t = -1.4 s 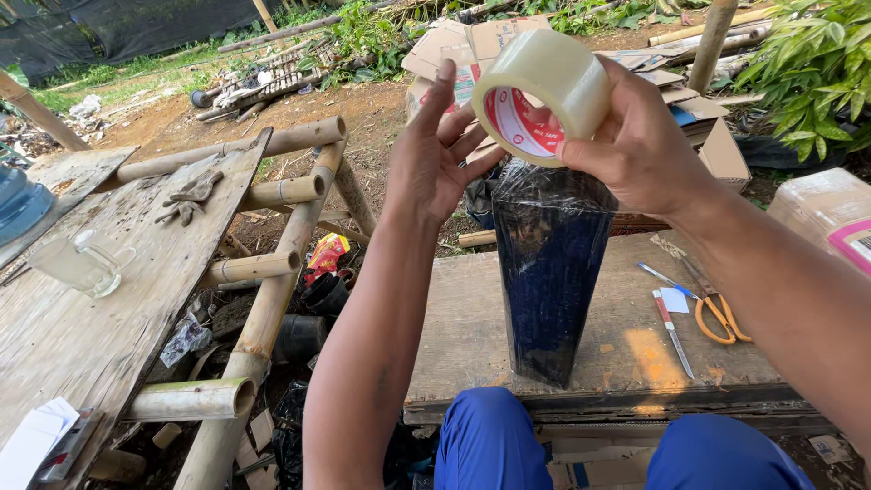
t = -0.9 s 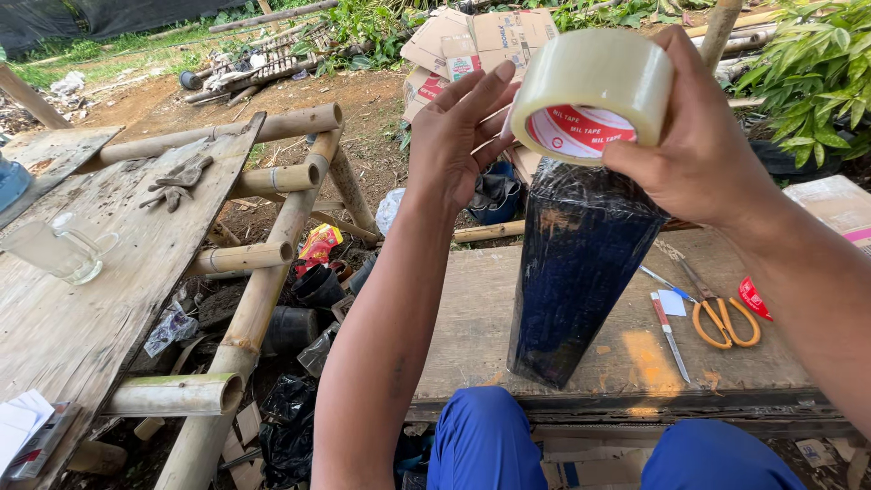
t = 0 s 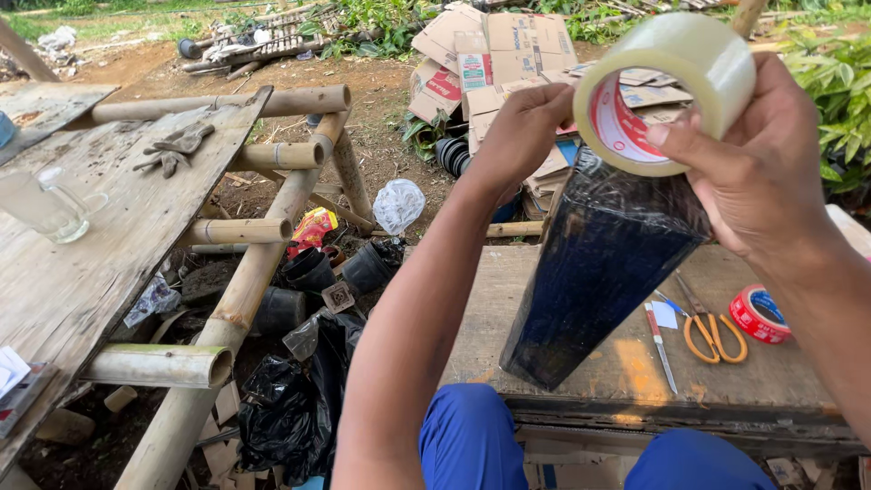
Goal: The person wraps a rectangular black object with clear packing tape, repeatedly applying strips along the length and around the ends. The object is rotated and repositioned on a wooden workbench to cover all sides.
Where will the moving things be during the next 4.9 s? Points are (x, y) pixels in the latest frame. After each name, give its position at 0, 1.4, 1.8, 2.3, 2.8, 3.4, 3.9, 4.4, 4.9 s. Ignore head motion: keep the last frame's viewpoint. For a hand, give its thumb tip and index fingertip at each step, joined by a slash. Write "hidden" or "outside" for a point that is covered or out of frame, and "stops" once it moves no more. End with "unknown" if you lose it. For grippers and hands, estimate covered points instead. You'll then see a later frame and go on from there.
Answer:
clear packing tape roll: (664, 95) (852, 110) (696, 133) (553, 117) (690, 138) (781, 203) (700, 243) (620, 229) (576, 247)
long black wrapped box: (599, 272) (660, 274) (608, 280) (634, 250) (632, 259) (689, 272) (656, 267) (643, 250) (591, 264)
left hand: (577, 81)/(597, 102) (692, 179)/(671, 203) (675, 222)/(663, 147) (543, 200)/(546, 151) (528, 156)/(544, 159) (560, 191)/(553, 216) (536, 194)/(519, 186) (568, 241)/(542, 134) (521, 266)/(561, 170)
right hand: (665, 127)/(701, 70) (859, 159)/outside (713, 168)/(730, 96) (584, 44)/(536, 88) (706, 50)/(668, 96) (753, 141)/(732, 191) (701, 183)/(678, 210) (593, 172)/(583, 215) (576, 192)/(552, 235)

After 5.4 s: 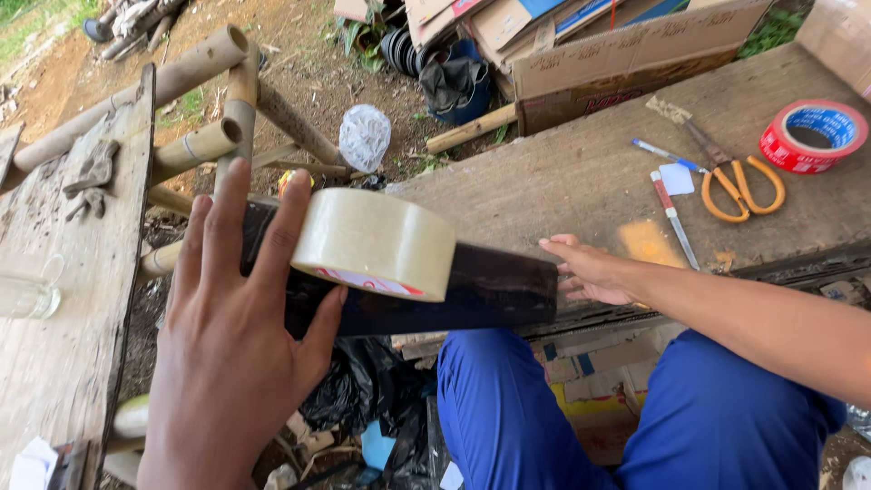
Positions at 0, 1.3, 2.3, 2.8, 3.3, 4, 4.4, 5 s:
clear packing tape roll: (373, 245) (368, 262) (389, 259) (450, 249) (729, 241) (693, 269) (697, 275) (697, 282)
long black wrapped box: (408, 297) (497, 279) (521, 286) (525, 288) (514, 291) (507, 311) (521, 301) (516, 303)
left hand: (338, 295)/(300, 180) (381, 293)/(341, 250) (351, 253)/(360, 261) (354, 255)/(360, 263) (352, 253)/(357, 262) (355, 260)/(355, 266) (375, 282)/(364, 269) (385, 290)/(353, 256)
right hand: (543, 245)/(545, 245) (515, 266)/(522, 215) (402, 283)/(408, 255) (444, 270)/(448, 228) (706, 244)/(724, 239) (704, 241)/(709, 261) (691, 247)/(702, 267) (693, 245)/(704, 263)

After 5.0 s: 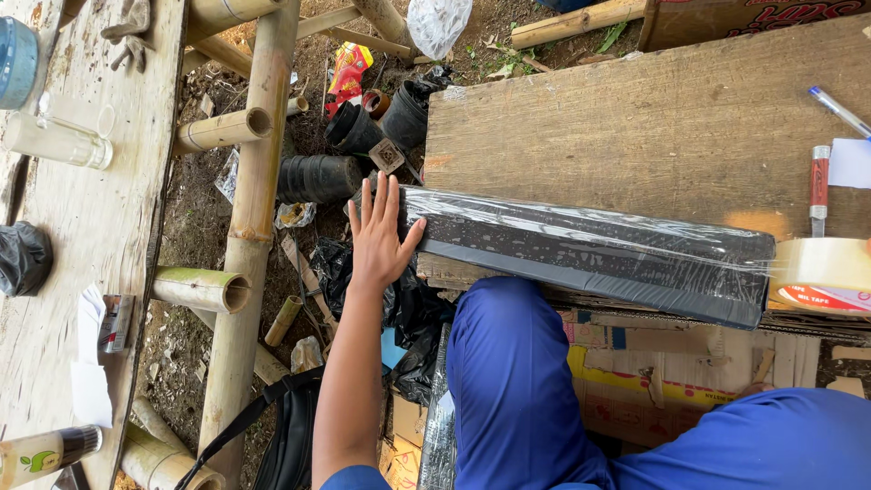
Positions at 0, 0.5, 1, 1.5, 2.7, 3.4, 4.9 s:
clear packing tape roll: (822, 276) (823, 273) (814, 272) (831, 273) (869, 304) outside (870, 315)
long black wrapped box: (572, 255) (579, 259) (568, 251) (572, 241) (553, 235) stops
red-handled knife: (819, 191) (819, 191) (819, 191) (819, 191) (819, 191) (819, 191) outside
left hand: (422, 220)/(392, 175) (462, 241)/(417, 176) (564, 250)/(517, 190) (804, 312)/(724, 201) (850, 290)/(818, 201) outside/(864, 266) outside/(859, 253)
right hand: (842, 229)/(846, 256) (844, 238)/(848, 264) (851, 244)/(844, 268) (856, 248)/(862, 269) outside outside outside

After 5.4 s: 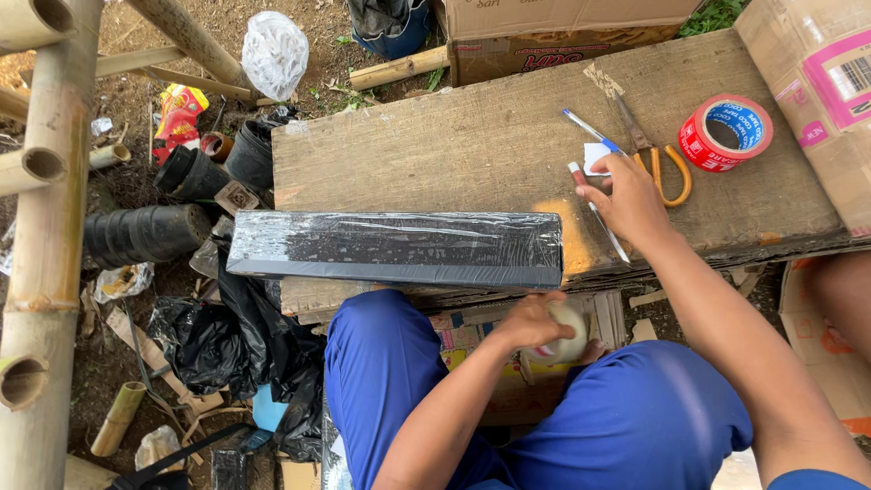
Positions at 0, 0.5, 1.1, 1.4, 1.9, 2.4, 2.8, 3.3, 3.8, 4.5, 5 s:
clear packing tape roll: (558, 333) (498, 403) (412, 446) (375, 355) (366, 369) (335, 384) (295, 330) (229, 290) (229, 295) (268, 284) (300, 282)
long black wrapped box: (396, 248) (396, 248) (396, 248) (396, 248) (396, 248) (396, 248) (396, 248) (396, 248) (396, 248) (412, 261) (438, 248)
red-handled knife: (599, 211) (559, 204) stops
left hand: (574, 338)/(561, 302) (526, 410)/(518, 372) outside/(405, 351) (329, 334)/(308, 291) (317, 344)/(310, 333) (280, 359)/(281, 352) (202, 285)/(226, 291) (234, 236)/(254, 243) (255, 245)/(257, 254) (191, 271)/(248, 242) (252, 263)/(257, 267)
right hand: (578, 191)/(595, 170) (554, 204)/(548, 197) (558, 203)/(561, 212) (420, 389)/(416, 353) (399, 407)/(384, 370) (367, 416)/(347, 373) (294, 314)/(312, 323) (213, 287)/(231, 280) (214, 292)/(232, 284) (277, 311)/(286, 271) (320, 313)/(313, 268)

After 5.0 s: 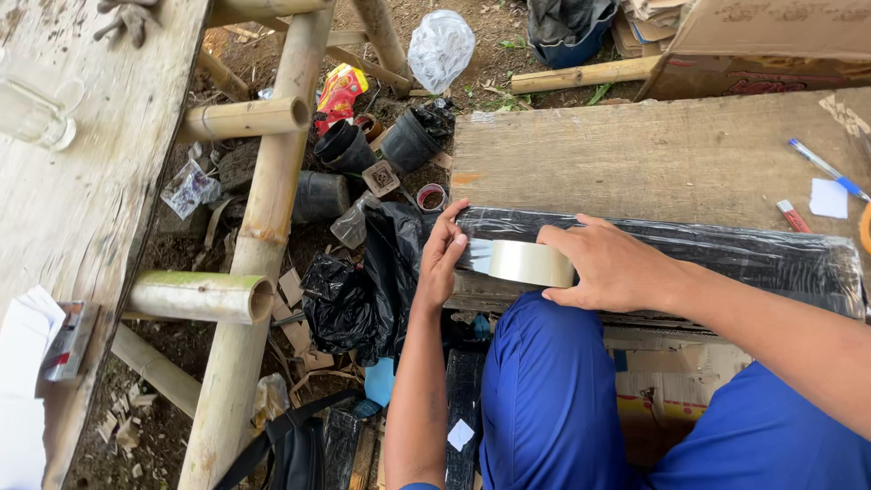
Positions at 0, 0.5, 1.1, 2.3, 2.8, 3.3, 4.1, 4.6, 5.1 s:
clear packing tape roll: (531, 264) (565, 271) outside outside outside (850, 325) (820, 341) (796, 331) (803, 329)
long black wrapped box: (656, 261) (652, 256) (643, 254) (654, 258) (656, 256) (650, 254) (649, 235) (664, 226) (664, 226)
left hand: (461, 237)/(460, 242) (458, 233)/(467, 223) (457, 231)/(458, 239) (459, 237)/(456, 246) (458, 240)/(455, 247) (439, 248)/(419, 221) (453, 158)/(460, 153) (572, 226)/(526, 162) (803, 380)/(815, 298)
right hand: (549, 298)/(544, 253) (574, 315)/(561, 263) outside outside outside (849, 296)/(857, 312) (825, 304)/(830, 324) (810, 305)/(815, 327) (820, 307)/(818, 321)

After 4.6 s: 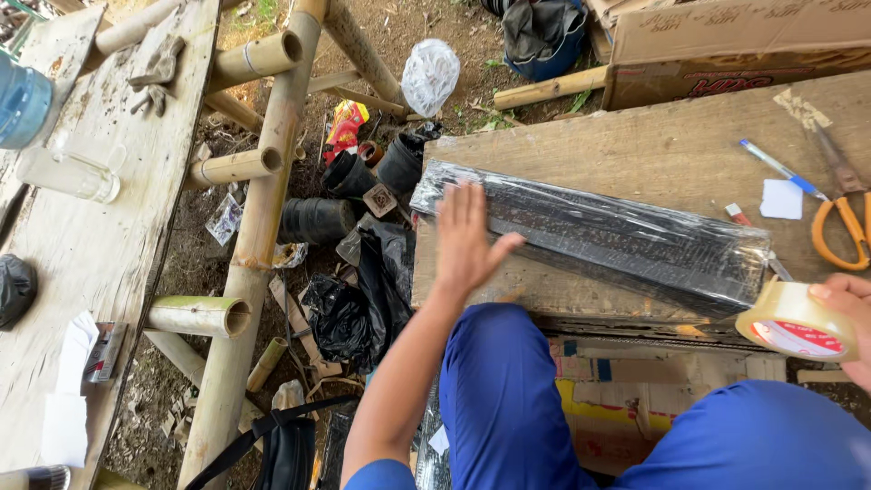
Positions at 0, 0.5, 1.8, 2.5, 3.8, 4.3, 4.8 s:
clear packing tape roll: (797, 323) (779, 322) (822, 339) (826, 341) (826, 342) (815, 346) (824, 348)
red-handled knife: (753, 233) (753, 233) (753, 233) outside (856, 243) (819, 274) outside
left hand: (525, 235)/(474, 180) (756, 377)/(756, 292) (830, 361)/(786, 301) (832, 360)/(782, 304) (833, 362)/(795, 305) (829, 359)/(789, 302) (842, 371)/(802, 307)
right hand: (811, 294)/(818, 317) (795, 298)/(796, 313) (851, 258)/(855, 242) outside (825, 267)/(854, 256) (796, 288)/(819, 277) outside

